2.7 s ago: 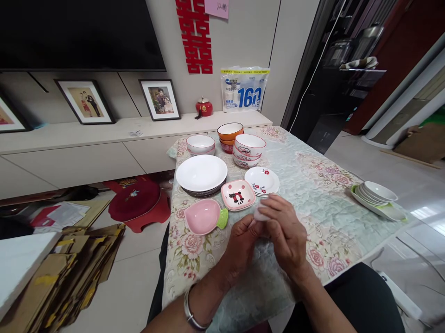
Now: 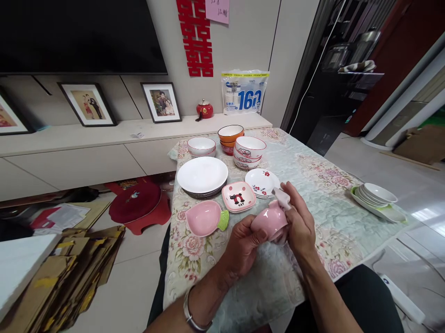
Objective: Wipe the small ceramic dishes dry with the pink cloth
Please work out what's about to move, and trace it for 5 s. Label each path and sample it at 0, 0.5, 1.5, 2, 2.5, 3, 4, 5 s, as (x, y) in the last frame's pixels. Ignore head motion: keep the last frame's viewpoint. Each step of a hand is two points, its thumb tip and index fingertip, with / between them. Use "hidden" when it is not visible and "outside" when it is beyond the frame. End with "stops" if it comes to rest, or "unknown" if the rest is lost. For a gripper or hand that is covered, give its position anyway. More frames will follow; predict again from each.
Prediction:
pink strawberry-shaped dish with green leaf handle: (270, 223) (260, 223) (263, 227) (269, 226) (262, 222) (253, 214) (253, 212) (256, 219)
pale pink cloth: (282, 200) (267, 203) (268, 207) (280, 221) (276, 220) (259, 216) (266, 224) (268, 210)
left hand: (269, 231)/(269, 226) (268, 229)/(267, 229) (269, 228)/(273, 223) (269, 231)/(270, 228) (262, 221)/(266, 214) (253, 212)/(261, 214) (246, 208)/(256, 204) (255, 213)/(265, 212)
right hand: (286, 206)/(285, 185) (273, 216)/(274, 191) (272, 212)/(262, 204) (282, 203)/(271, 198) (277, 206)/(272, 200) (262, 225)/(257, 225) (264, 225)/(262, 233) (272, 213)/(270, 215)

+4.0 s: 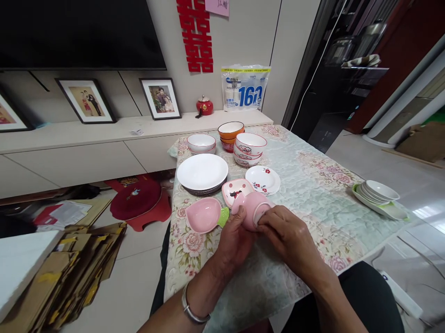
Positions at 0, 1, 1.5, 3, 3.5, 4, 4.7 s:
pink strawberry-shaped dish with green leaf handle: (253, 209) (256, 216) (266, 219) hidden (268, 217) (270, 218) (266, 212)
pale pink cloth: (266, 221) (269, 206) (283, 233) (254, 218) (277, 234) (282, 231) (283, 236)
left hand: (246, 205)/(256, 200) (255, 210)/(265, 209) (262, 219)/(267, 214) (271, 225)/(269, 228) (270, 226)/(266, 228) (269, 227)/(267, 227) (259, 216)/(261, 210)
right hand: (264, 221)/(262, 230) (273, 209)/(270, 212) (281, 202)/(279, 206) (263, 220)/(251, 212) (280, 201)/(269, 192) (284, 197)/(271, 190) (281, 199)/(281, 203)

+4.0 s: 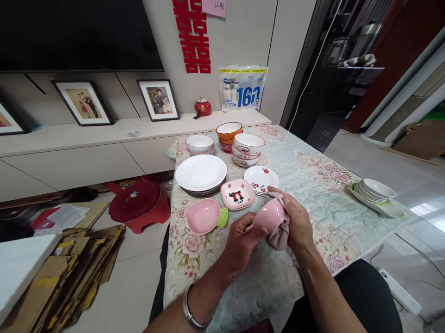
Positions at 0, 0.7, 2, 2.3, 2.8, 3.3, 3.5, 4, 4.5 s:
pink strawberry-shaped dish with green leaf handle: (268, 218) (265, 212) (257, 216) (261, 213) (254, 210) (254, 209) (262, 212) (271, 218) (259, 219)
pale pink cloth: (281, 231) (282, 236) (270, 215) (278, 230) (266, 206) (264, 206) (281, 234) (288, 243) (278, 245)
left hand: (268, 227)/(266, 227) (258, 217)/(260, 211) (263, 219)/(261, 217) (264, 221)/(263, 219) (260, 218)/(260, 216) (261, 217)/(260, 213) (262, 219)/(261, 214) (261, 220)/(265, 217) (265, 223)/(264, 226)
right hand: (282, 197)/(270, 190) (280, 199)/(280, 203) (269, 210)/(266, 215) (274, 202)/(272, 205) (267, 210)/(265, 214) (263, 211)/(260, 214) (275, 199)/(275, 203) (283, 196)/(280, 206) (268, 208)/(264, 204)

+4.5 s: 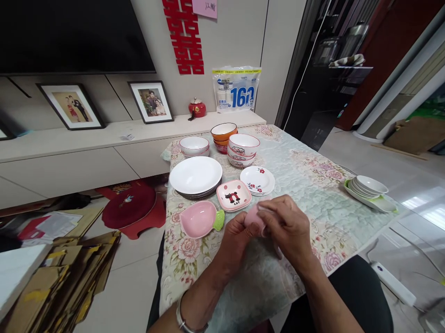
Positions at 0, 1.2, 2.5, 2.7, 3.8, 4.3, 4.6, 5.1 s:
pink strawberry-shaped dish with green leaf handle: (255, 220) (251, 210) (250, 208) (249, 206) (254, 209) (255, 213) (255, 216) (253, 211)
pale pink cloth: (275, 246) (261, 228) (267, 239) (259, 238) (275, 231) (273, 234) (268, 242) (265, 238)
left hand: (261, 225)/(261, 227) (254, 219)/(256, 219) (246, 212)/(250, 206) (245, 211)/(250, 213) (245, 213)/(249, 209) (264, 222)/(254, 209) (269, 230)/(257, 213) (265, 226)/(253, 210)
right hand: (264, 209)/(259, 205) (260, 211)/(257, 216) (267, 208)/(263, 210) (260, 214)/(256, 219) (272, 198)/(273, 203) (275, 197)/(274, 204) (271, 204)/(263, 202) (277, 201)/(266, 202)

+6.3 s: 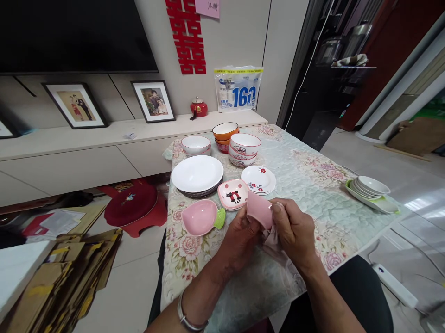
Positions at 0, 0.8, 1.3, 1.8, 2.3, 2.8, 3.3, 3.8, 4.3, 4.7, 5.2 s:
pink strawberry-shaped dish with green leaf handle: (259, 211) (246, 215) (253, 222) (250, 220) (250, 220) (241, 213) (246, 217) (246, 216) (247, 217) (254, 223) (250, 227)
pale pink cloth: (273, 242) (263, 245) (278, 231) (270, 236) (270, 237) (268, 237) (270, 234) (272, 238) (273, 234) (280, 235) (255, 221)
left hand: (262, 220)/(260, 199) (239, 209)/(248, 204) (251, 225)/(248, 198) (254, 230)/(245, 196) (252, 230)/(246, 198) (241, 218)/(235, 190) (249, 225)/(239, 194) (246, 220)/(238, 193) (241, 216)/(243, 197) (253, 219)/(255, 206) (258, 227)/(259, 208)
right hand: (275, 206)/(267, 206) (257, 215)/(250, 213) (281, 195)/(274, 193) (267, 202)/(268, 204) (257, 210)/(268, 221) (258, 211)/(252, 197) (261, 205)/(254, 200) (266, 214)/(260, 201) (276, 200)/(268, 200) (278, 206)/(274, 197) (257, 221)/(246, 218)

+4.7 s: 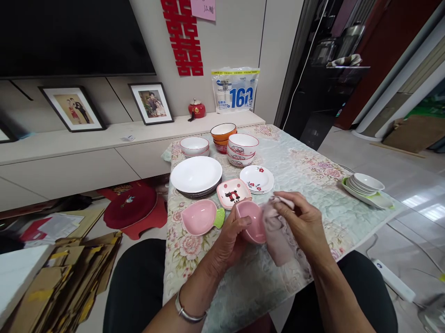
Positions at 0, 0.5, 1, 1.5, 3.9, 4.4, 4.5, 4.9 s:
pink strawberry-shaped dish with green leaf handle: (252, 221) (249, 225) (250, 225) (249, 227) (241, 212) (238, 219) (239, 217) (248, 209)
pale pink cloth: (278, 231) (253, 219) (268, 238) (253, 214) (257, 205) (254, 206) (255, 205) (259, 202)
left hand: (252, 217)/(253, 205) (257, 225)/(257, 206) (261, 224)/(265, 207) (260, 223)/(262, 207) (235, 204)/(250, 202) (228, 196)/(257, 196) (227, 196)/(259, 197) (243, 205)/(244, 191)
right hand: (275, 204)/(272, 195) (256, 219)/(245, 216) (258, 216)/(252, 207) (253, 214)/(250, 210) (243, 235)/(242, 239) (263, 238)/(243, 237) (257, 234)/(244, 236) (252, 223)/(253, 230)

